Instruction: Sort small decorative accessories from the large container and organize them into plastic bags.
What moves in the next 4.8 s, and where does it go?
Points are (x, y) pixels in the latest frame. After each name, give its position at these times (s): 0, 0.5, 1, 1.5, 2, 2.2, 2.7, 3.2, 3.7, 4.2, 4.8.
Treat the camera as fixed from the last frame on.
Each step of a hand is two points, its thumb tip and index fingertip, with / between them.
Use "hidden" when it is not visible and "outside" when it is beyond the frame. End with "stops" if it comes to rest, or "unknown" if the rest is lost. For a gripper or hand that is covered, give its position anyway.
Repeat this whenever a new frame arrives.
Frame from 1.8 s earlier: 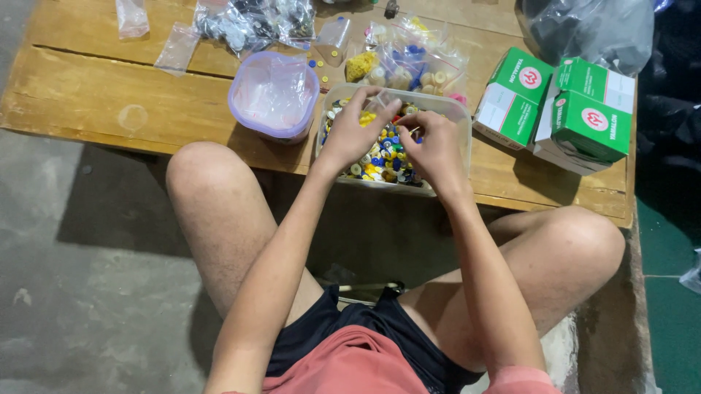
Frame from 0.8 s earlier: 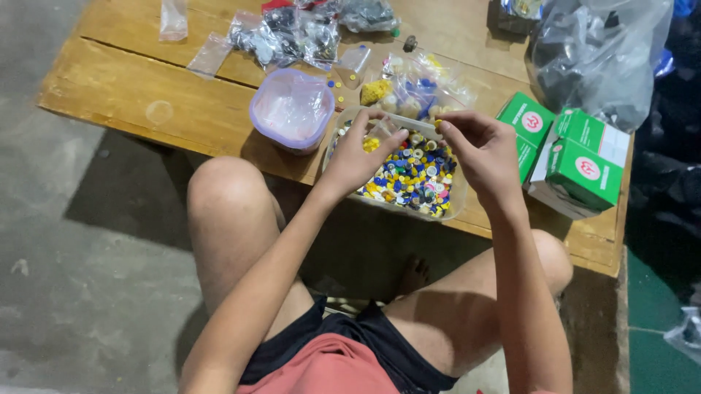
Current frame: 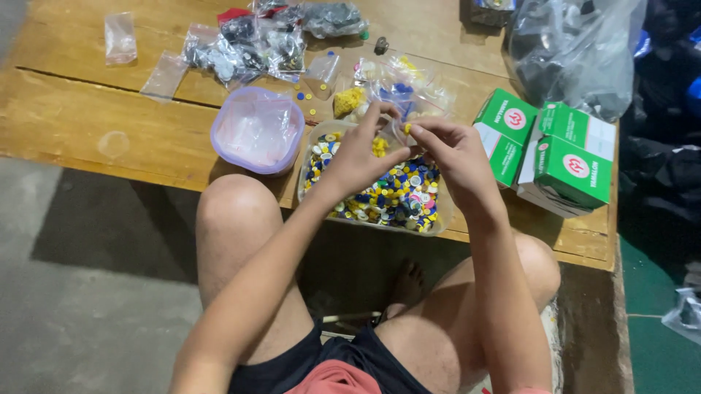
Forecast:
small clear zip bag of yellow buttons: (383, 141) (385, 146) (389, 169) (387, 147) (384, 153) (369, 138) (367, 150) (363, 143) (361, 142) (351, 138) (359, 141)
left hand: (418, 152)/(399, 118) (420, 156)/(406, 120) (405, 124)/(432, 137) (404, 159)/(402, 136) (402, 161)/(395, 143) (381, 148)/(378, 132) (379, 116)/(385, 115) (365, 118)/(374, 119) (366, 114)/(383, 117) (347, 108)/(371, 106) (358, 113)/(378, 118)
right hand: (412, 126)/(406, 124) (414, 128)/(409, 129) (408, 143)/(413, 144) (409, 145)/(404, 143) (409, 140)/(411, 135) (426, 137)/(430, 134) (398, 185)/(418, 184) (372, 180)/(385, 174) (369, 181)/(369, 158) (399, 183)/(392, 170) (396, 183)/(386, 176)

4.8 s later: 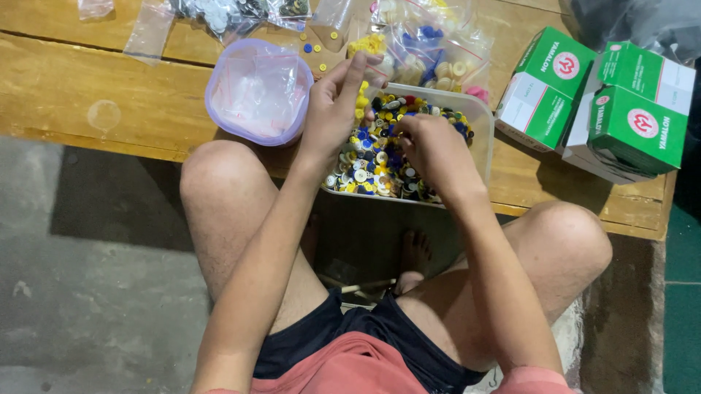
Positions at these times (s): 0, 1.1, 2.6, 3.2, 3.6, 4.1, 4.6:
small clear zip bag of yellow buttons: (363, 94) (369, 98) (390, 119) (361, 95) (358, 90) (367, 93) (360, 89)
left hand: (361, 57)/(385, 63) (371, 63)/(389, 62) (427, 132)/(420, 99) (385, 73)/(381, 74) (382, 70)/(369, 62) (393, 86)/(373, 66) (379, 70)/(366, 60)
right hand: (407, 142)/(396, 135) (395, 150)/(389, 143) (412, 110)/(413, 98) (397, 129)/(402, 122) (407, 121)/(406, 105) (403, 117)/(395, 115) (401, 113)/(392, 105)

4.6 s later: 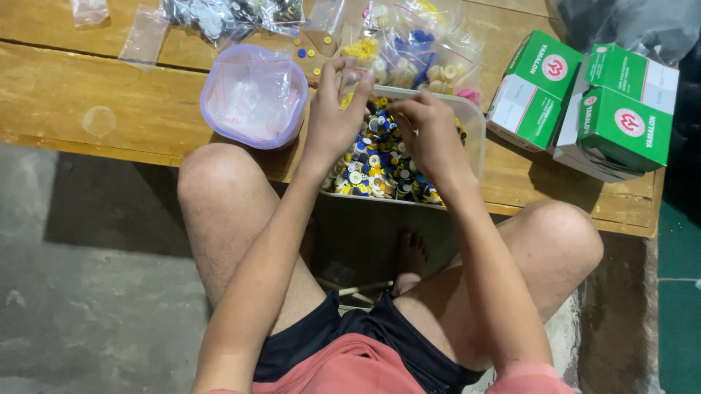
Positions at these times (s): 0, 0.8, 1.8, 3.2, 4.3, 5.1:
small clear zip bag of yellow buttons: (352, 92) (370, 115) (363, 100) (379, 109) (372, 103) (361, 100)
left hand: (370, 73)/(358, 64) (390, 123)/(383, 93) (383, 92)/(377, 68) (401, 118)/(396, 83) (388, 89)/(386, 86) (367, 81)/(374, 80)
right hand: (393, 115)/(384, 107) (401, 111)/(398, 102) (402, 133)/(400, 122) (427, 95)/(421, 93) (416, 120)/(405, 110) (382, 117)/(382, 105)

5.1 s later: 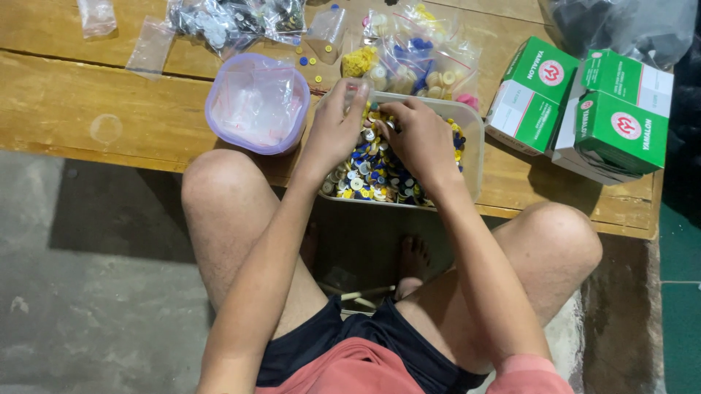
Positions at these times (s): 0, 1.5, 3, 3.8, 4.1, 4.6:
small clear zip bag of yellow buttons: (359, 105) (360, 116) (377, 124) (382, 123) (384, 122) (378, 119)
left hand: (365, 87)/(372, 86) (378, 109)/(370, 90) (393, 128)/(402, 98) (402, 129)/(415, 93) (403, 128)/(413, 92) (397, 122)/(402, 104)
right hand: (380, 121)/(380, 110) (382, 129)/(378, 125) (411, 98)/(406, 90) (421, 93)/(413, 85) (413, 95)/(407, 86) (422, 135)/(417, 121)

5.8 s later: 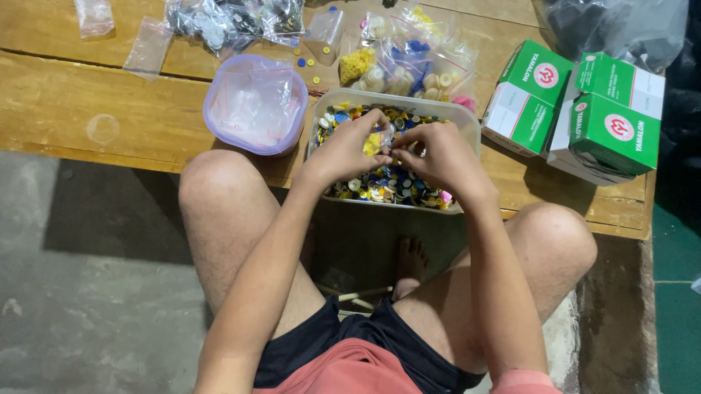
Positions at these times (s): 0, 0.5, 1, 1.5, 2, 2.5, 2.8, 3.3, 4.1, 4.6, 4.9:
small clear zip bag of yellow buttons: (376, 141) (371, 121) (371, 121) (370, 121) (375, 129) (354, 107) (356, 106) (356, 116) (358, 117) (367, 112) (361, 111)
left hand: (390, 162)/(388, 130) (394, 129)/(391, 101) (396, 125)/(394, 100) (398, 126)/(397, 100) (400, 142)/(404, 115) (380, 91)/(376, 111) (393, 98)/(366, 86) (390, 97)/(374, 91) (369, 83)/(371, 81) (360, 77)/(384, 70) (363, 79)/(384, 72)
right hand: (396, 156)/(389, 150) (404, 132)/(394, 114) (399, 135)/(397, 112) (399, 139)/(400, 112) (388, 128)/(392, 122) (397, 164)/(396, 158) (396, 154)/(391, 150) (424, 141)/(430, 140) (396, 141)/(404, 129) (409, 148)/(403, 139) (390, 171)/(386, 162)

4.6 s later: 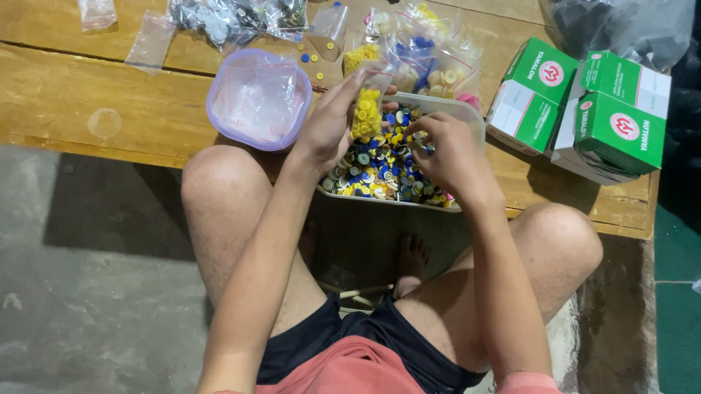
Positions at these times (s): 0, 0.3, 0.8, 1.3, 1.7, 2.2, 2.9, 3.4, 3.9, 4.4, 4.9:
small clear zip bag of yellow buttons: (368, 108) (362, 107) (366, 112) (367, 113) (371, 120) (376, 123) (377, 120) (375, 115) (365, 113) (365, 106) (368, 103)
small pale button: hidden hidden hidden hidden (394, 138) (405, 116) hidden hidden hidden hidden hidden
left hand: (361, 73)/(385, 66) (365, 74)/(386, 68) (374, 83)/(388, 74) (375, 81)/(386, 75) (383, 90)/(391, 84) (388, 93)/(397, 91) (380, 85)/(394, 84) (386, 93)/(382, 84) (378, 86)/(371, 73) (389, 90)/(375, 76) (377, 81)/(382, 87)
right hand: (410, 145)/(404, 135) (391, 168)/(387, 159) (400, 159)/(391, 152) (396, 160)/(391, 152) (397, 145)/(394, 135) (408, 117)/(407, 111) (440, 88)/(429, 90) (360, 178)/(398, 137) (400, 148)/(406, 119) (411, 143)/(402, 134) (376, 172)/(373, 165)

